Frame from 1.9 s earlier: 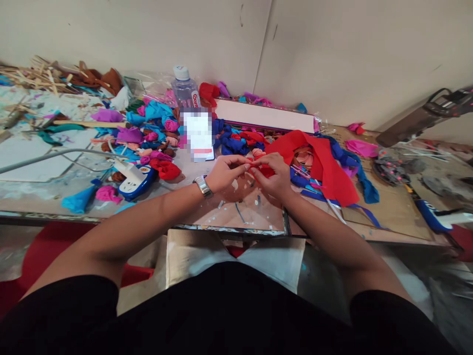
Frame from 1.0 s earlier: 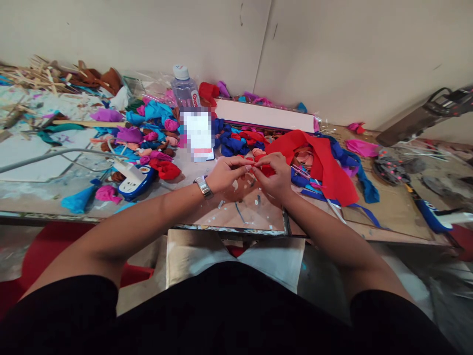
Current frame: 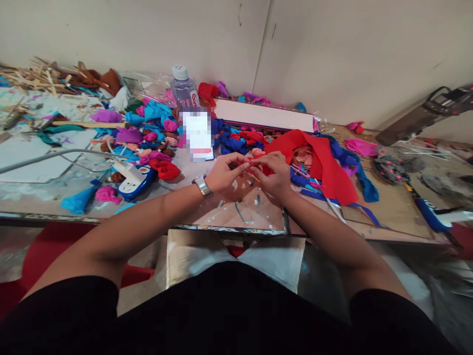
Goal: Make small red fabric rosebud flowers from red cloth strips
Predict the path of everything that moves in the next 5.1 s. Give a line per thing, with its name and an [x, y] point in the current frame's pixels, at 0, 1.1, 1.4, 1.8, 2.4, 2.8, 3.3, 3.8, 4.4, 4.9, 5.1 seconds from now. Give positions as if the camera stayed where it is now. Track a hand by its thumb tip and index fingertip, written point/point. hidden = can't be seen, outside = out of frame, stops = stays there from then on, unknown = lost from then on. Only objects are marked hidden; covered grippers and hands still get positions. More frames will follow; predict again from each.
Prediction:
left hand: [253, 165]/[249, 166] [251, 166]/[253, 164] [253, 168]/[255, 164] [251, 164]/[252, 163] [252, 167]/[255, 164] [253, 167]/[253, 167] [256, 169]/[250, 172] [254, 172]/[248, 174] [254, 169]/[247, 173] [252, 177]/[249, 177] [249, 177]/[249, 176]

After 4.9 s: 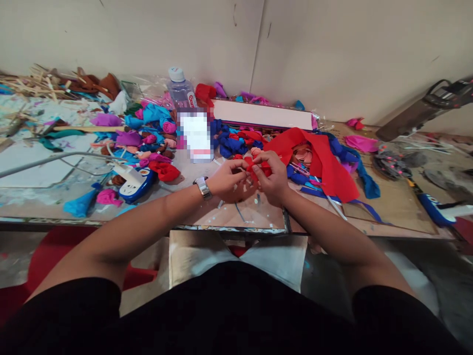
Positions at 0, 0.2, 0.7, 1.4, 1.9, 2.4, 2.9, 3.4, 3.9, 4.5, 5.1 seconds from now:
left hand: [251, 176]/[249, 176] [248, 177]/[249, 176] [252, 168]/[249, 167] [251, 168]/[249, 167] [251, 168]/[248, 167] [251, 168]/[248, 167] [250, 166]/[248, 166] [251, 165]/[248, 164] [251, 167]/[249, 167] [250, 165]/[250, 166] [254, 168]/[250, 169]

